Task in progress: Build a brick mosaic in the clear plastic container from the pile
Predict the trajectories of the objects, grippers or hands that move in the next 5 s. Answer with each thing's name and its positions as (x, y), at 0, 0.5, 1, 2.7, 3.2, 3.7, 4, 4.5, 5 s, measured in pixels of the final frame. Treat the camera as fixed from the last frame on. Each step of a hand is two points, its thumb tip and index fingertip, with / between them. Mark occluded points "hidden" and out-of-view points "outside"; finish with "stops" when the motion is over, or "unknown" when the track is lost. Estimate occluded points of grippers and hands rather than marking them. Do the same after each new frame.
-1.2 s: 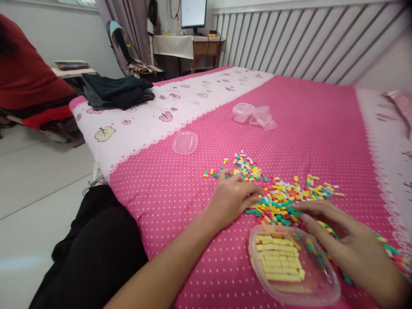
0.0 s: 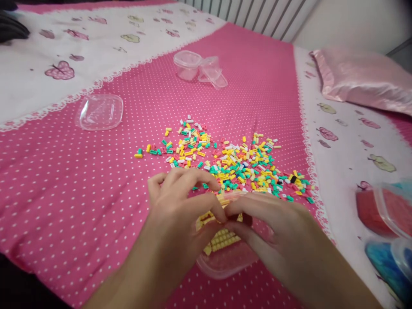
clear plastic container with yellow brick mosaic: (229, 240) (222, 238) (224, 241) (227, 246) (229, 246) (232, 247) (236, 245) (232, 248) (232, 248)
small green brick: (231, 224) (231, 228) (231, 233) hidden hidden (256, 204) hidden hidden hidden
left hand: (222, 215)/(222, 222) (207, 205)/(207, 204) (211, 208)/(213, 208) (217, 225)/(213, 226) (214, 230)/(210, 225) (211, 211)/(210, 216) (211, 209)/(212, 212) (201, 192)/(205, 196) (208, 198)/(209, 199)
right hand: (229, 220)/(219, 222) (232, 230)/(226, 237) (229, 233)/(220, 243) unknown

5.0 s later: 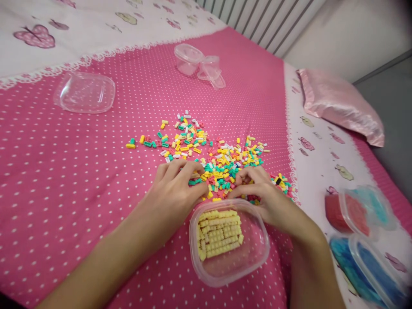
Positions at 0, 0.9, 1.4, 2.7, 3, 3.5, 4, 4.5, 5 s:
small yellow brick: hidden hidden hidden (219, 226) (234, 231) (226, 227) (223, 225) (222, 225) (225, 226)
left hand: (202, 194)/(203, 196) (210, 188)/(204, 193) (209, 191)/(204, 194) (224, 222)/(211, 219) (227, 278)/(219, 236) (234, 290)/(235, 236) (242, 280)/(234, 227) (239, 280)/(233, 231) (183, 168)/(187, 164)
right hand: (229, 204)/(225, 203) (234, 232)/(224, 241) (228, 225)/(218, 230) (228, 217)/(220, 223) (245, 229)/(237, 236) (239, 225)/(231, 233) (239, 225)/(232, 231) (239, 223)/(229, 228) (243, 213)/(241, 209)

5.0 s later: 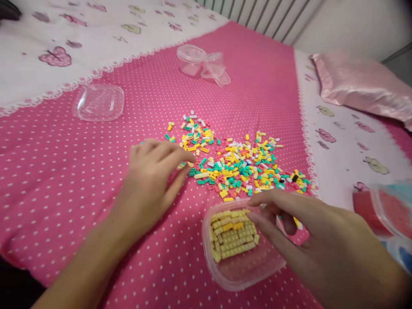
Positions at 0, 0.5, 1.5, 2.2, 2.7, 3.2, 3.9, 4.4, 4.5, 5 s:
small yellow brick: hidden hidden hidden (222, 189) (235, 219) (247, 225) (243, 222) (241, 223) (240, 223) (236, 224)
left hand: (191, 167)/(195, 163) (209, 179)/(208, 178) (209, 182)/(210, 184) (223, 190)/(223, 189) (244, 226)/(231, 221) (254, 243)/(236, 246) (253, 253)/(226, 252) (253, 249)/(225, 247) (253, 249)/(224, 248) (247, 246)/(227, 252)
right hand: (256, 212)/(254, 208) (252, 215)/(249, 209) (253, 213)/(245, 203) (256, 207)/(246, 203) (254, 219)/(241, 225) (263, 217)/(256, 219) (259, 213)/(252, 216) (259, 210)/(249, 212) (259, 212)/(249, 214) (250, 210)/(246, 217)

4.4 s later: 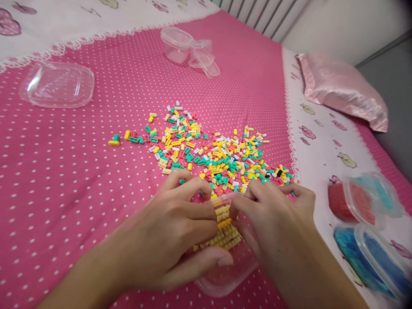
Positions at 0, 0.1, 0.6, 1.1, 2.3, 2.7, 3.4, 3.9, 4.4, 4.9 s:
small yellow brick: hidden hidden hidden hidden hidden hidden (197, 182) (206, 198) (212, 200) (204, 186)
left hand: (236, 254)/(207, 252) (236, 254)/(206, 253) (230, 250)/(210, 257) (223, 243)/(221, 251) (183, 170)/(190, 174) (203, 185)/(206, 176) (196, 181)/(199, 176) (216, 199)/(209, 192) (211, 198)/(211, 197) (206, 190)/(210, 183)
right hand: (244, 208)/(234, 211) (245, 210)/(234, 213) (236, 208)/(232, 216) (242, 210)/(229, 218) (246, 203)/(241, 209) (248, 180)/(232, 181) (240, 188)/(229, 188) (213, 198)/(213, 199) (222, 198)/(221, 207) (226, 197)/(225, 205)

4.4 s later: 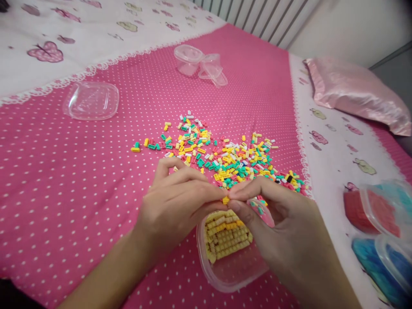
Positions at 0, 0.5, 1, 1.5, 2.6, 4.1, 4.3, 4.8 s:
small yellow brick: (226, 201) (218, 188) (220, 189) (226, 199) (248, 231) (215, 238) stops
left hand: (225, 199)/(224, 198) (219, 191)/(224, 185) (219, 192)/(224, 186) (223, 199)/(227, 198) (224, 197)/(226, 210) (202, 170)/(211, 191) (204, 172)/(208, 181) (211, 186)/(212, 190)
right hand: (234, 199)/(234, 208) (238, 198)/(238, 205) (233, 199)/(228, 196) (255, 184)/(250, 177) (261, 227)/(255, 224) (224, 220)/(228, 234) (229, 217)/(234, 236) (246, 211)/(244, 210)

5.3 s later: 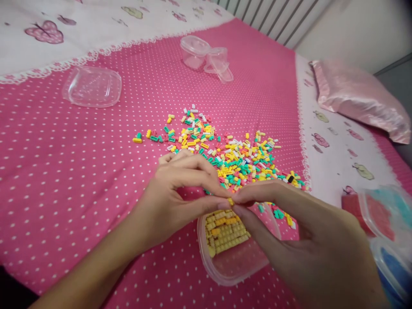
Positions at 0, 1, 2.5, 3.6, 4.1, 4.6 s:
small yellow brick: (231, 202) (217, 230) (227, 231) (227, 231) hidden hidden
small pale yellow brick: hidden hidden hidden (222, 182) (233, 214) hidden
left hand: (235, 200)/(228, 204) (215, 169)/(217, 189) (224, 199)/(224, 193) (224, 184)/(220, 185) (252, 230)/(231, 216) (248, 218)/(228, 219)
right hand: (244, 204)/(237, 207) (230, 221)/(227, 236) (255, 192)/(246, 182) (255, 203)/(242, 196) (252, 217)/(243, 224) (253, 226)/(243, 230)

